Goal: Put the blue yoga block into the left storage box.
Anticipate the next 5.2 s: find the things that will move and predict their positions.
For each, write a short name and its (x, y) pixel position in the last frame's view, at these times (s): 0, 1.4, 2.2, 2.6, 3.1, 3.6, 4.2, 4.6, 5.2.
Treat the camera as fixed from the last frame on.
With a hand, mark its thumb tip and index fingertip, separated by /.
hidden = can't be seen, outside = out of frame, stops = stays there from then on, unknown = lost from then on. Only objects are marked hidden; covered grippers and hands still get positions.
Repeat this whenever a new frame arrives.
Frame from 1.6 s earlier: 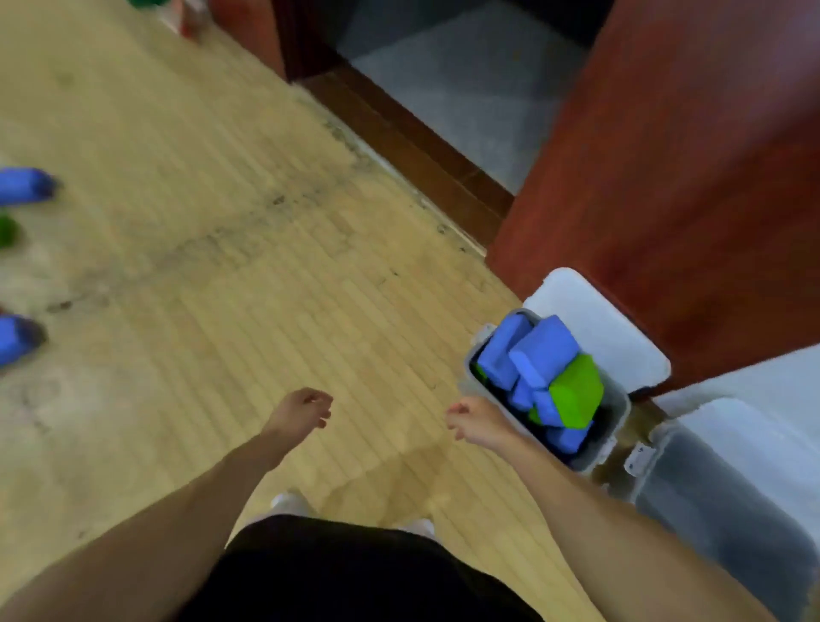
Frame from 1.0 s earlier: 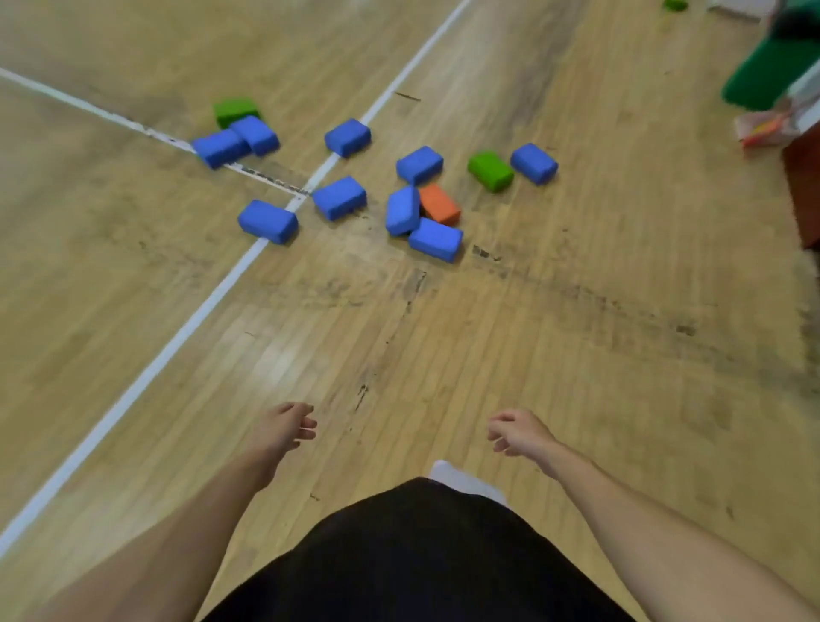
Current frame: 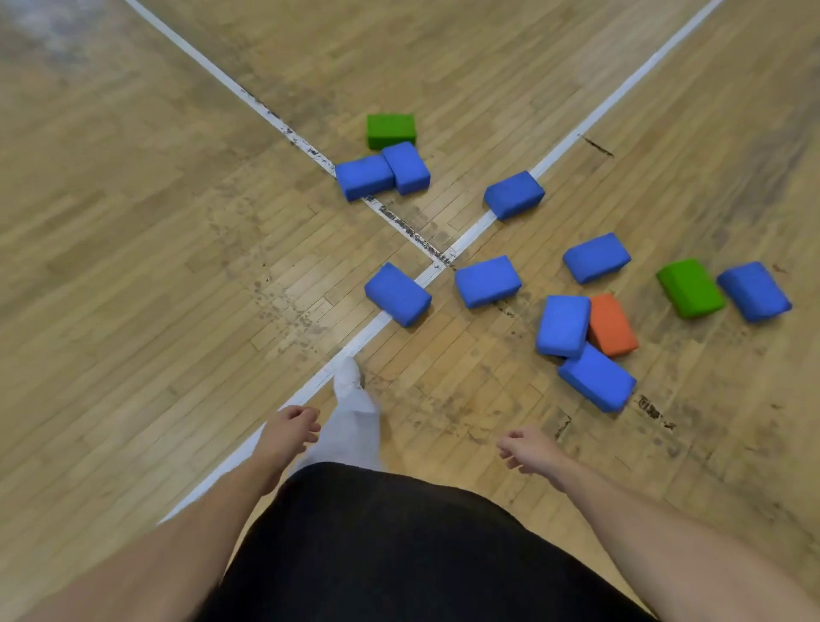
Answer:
blue yoga block: (397, 294) (394, 296) (381, 319) (395, 312) (387, 249) (459, 360) outside outside hidden
blue yoga block: (487, 281) (487, 281) (481, 283) (467, 280) (510, 197) (620, 441) hidden hidden hidden
left hand: (314, 409)/(320, 414) (417, 310)/(424, 292) (418, 312)/(415, 298) (426, 285)/(409, 274) (430, 201)/(408, 184) (521, 385)/(536, 326) outside unknown
right hand: (499, 437)/(498, 442) (443, 303)/(446, 307) (461, 289)/(469, 298) (459, 298)/(485, 297) (494, 223)/(547, 217) (564, 482)/(658, 528) unknown

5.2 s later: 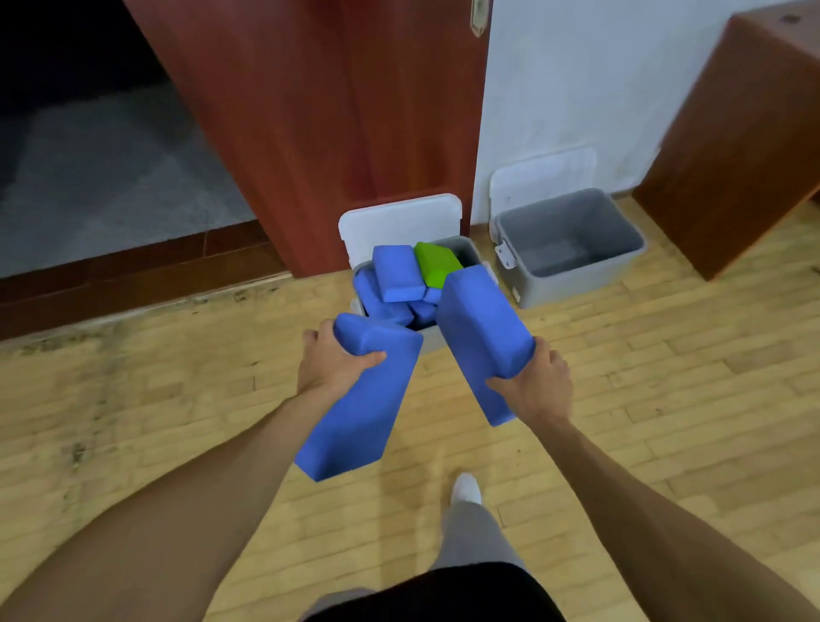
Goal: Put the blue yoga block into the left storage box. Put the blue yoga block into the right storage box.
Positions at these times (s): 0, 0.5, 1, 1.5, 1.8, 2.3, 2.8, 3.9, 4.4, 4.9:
blue yoga block: (361, 395) (397, 264) (404, 251) (410, 266) stops
blue yoga block: (486, 342) (475, 219) (455, 228) (452, 257) (446, 254) stops
left hand: (384, 349)/(339, 321) (389, 219)/(357, 229) (386, 220)/(386, 233) (402, 249)/(389, 243) (417, 245)/(414, 246) (373, 249)/(377, 247) outside outside unknown
right hand: (489, 379)/(535, 342) (473, 234)/(511, 221) (469, 224)/(474, 233) (473, 260)/(477, 265) (469, 245)/(466, 249) (426, 218)/(433, 226) (376, 420)/(381, 422) outside outside outside

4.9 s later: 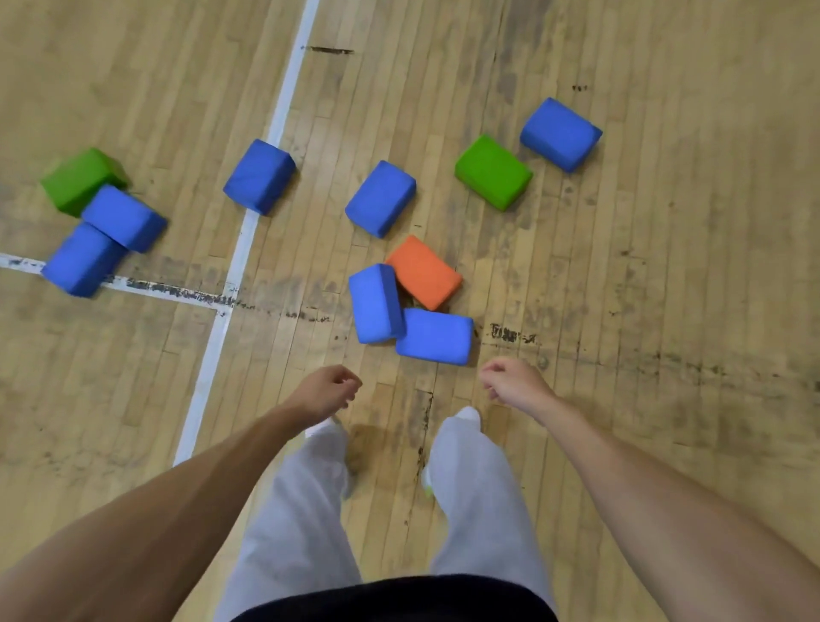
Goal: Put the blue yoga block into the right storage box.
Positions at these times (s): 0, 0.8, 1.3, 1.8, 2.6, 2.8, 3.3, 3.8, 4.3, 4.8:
blue yoga block: (375, 303) (377, 304) (387, 305) (335, 304) outside outside hidden hidden hidden hidden
blue yoga block: (434, 336) (433, 338) (427, 366) (446, 364) outside outside hidden hidden hidden hidden
left hand: (352, 384)/(361, 389) (373, 311)/(374, 314) (385, 311)/(382, 311) (336, 315)/(298, 290) outside outside unknown
right hand: (483, 377)/(478, 384) (421, 320)/(437, 312) (414, 362)/(430, 340) (432, 360)/(483, 344) outside outside unknown

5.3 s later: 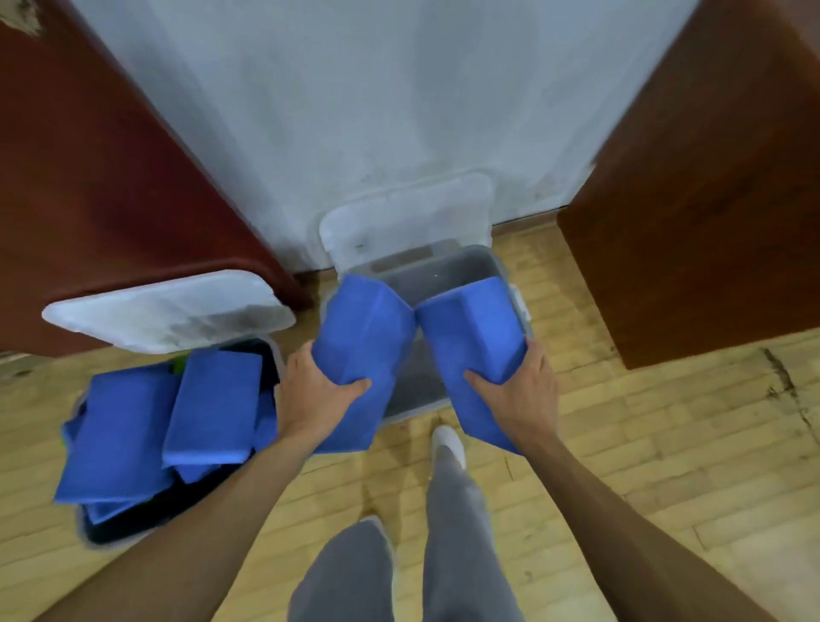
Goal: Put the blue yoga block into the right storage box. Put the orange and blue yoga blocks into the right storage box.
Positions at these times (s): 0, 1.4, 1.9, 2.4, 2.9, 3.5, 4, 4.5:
blue yoga block: (359, 362) (303, 537) hidden hidden hidden hidden hidden hidden
blue yoga block: (477, 359) (364, 535) hidden hidden hidden hidden hidden hidden
left hand: (374, 376)/(322, 345) outside unknown
right hand: (467, 373)/(523, 341) outside outside outside unknown

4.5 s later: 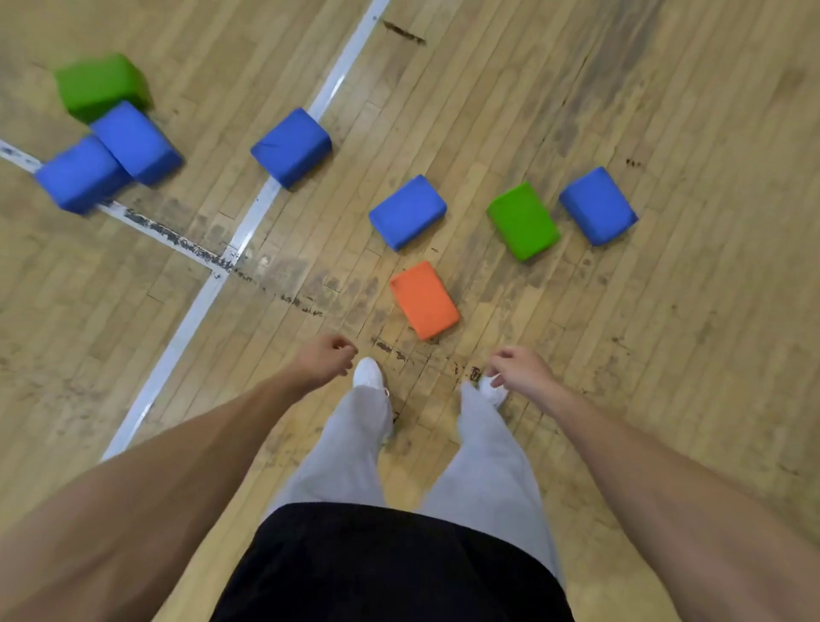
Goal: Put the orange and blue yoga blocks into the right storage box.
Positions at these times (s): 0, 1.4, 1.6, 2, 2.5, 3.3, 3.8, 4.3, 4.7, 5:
orange yoga block: (424, 300) (380, 285) (379, 284) (378, 292) (449, 255) outside outside outside outside outside
blue yoga block: (407, 212) (409, 212) (409, 210) (451, 219) (541, 246) outside outside outside outside outside
left hand: (349, 351)/(356, 358) (386, 281)/(360, 270) (385, 280)/(358, 271) (388, 285)/(356, 278) (472, 252)/(412, 205) outside/(733, 599) outside outside outside outside
right hand: (487, 363)/(484, 372) (403, 230)/(414, 237) (392, 230)/(409, 232) (438, 243)/(463, 240) (542, 289)/(596, 263) outside outside outside outside outside

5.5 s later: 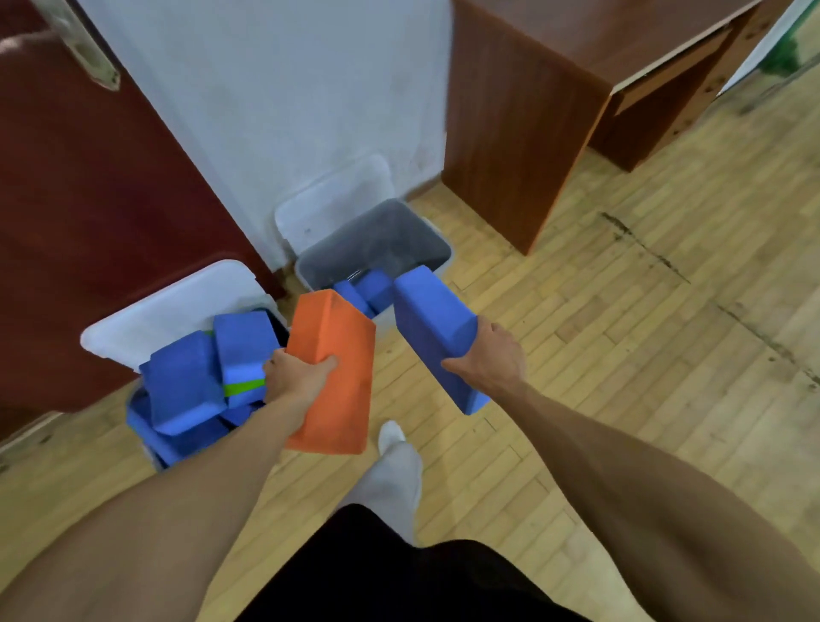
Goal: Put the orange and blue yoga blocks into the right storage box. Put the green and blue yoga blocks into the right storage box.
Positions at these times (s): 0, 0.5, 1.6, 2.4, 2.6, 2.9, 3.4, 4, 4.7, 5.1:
orange yoga block: (331, 372) (348, 236) (371, 278) (371, 278) (371, 278) (371, 278) hidden hidden hidden hidden
blue yoga block: (441, 336) (415, 209) (397, 262) (397, 262) (397, 262) (397, 262) hidden hidden hidden hidden
left hand: (337, 354)/(288, 356) (358, 218)/(320, 223) (366, 254)/(369, 256) (382, 411)/(388, 413) (441, 523)/(447, 520) outside outside unknown
right hand: (446, 358)/(476, 324) (418, 215)/(441, 196) (408, 240)/(407, 242) (490, 304)/(489, 311) (520, 360)/(523, 365) (510, 488)/(517, 493) outside outside unknown

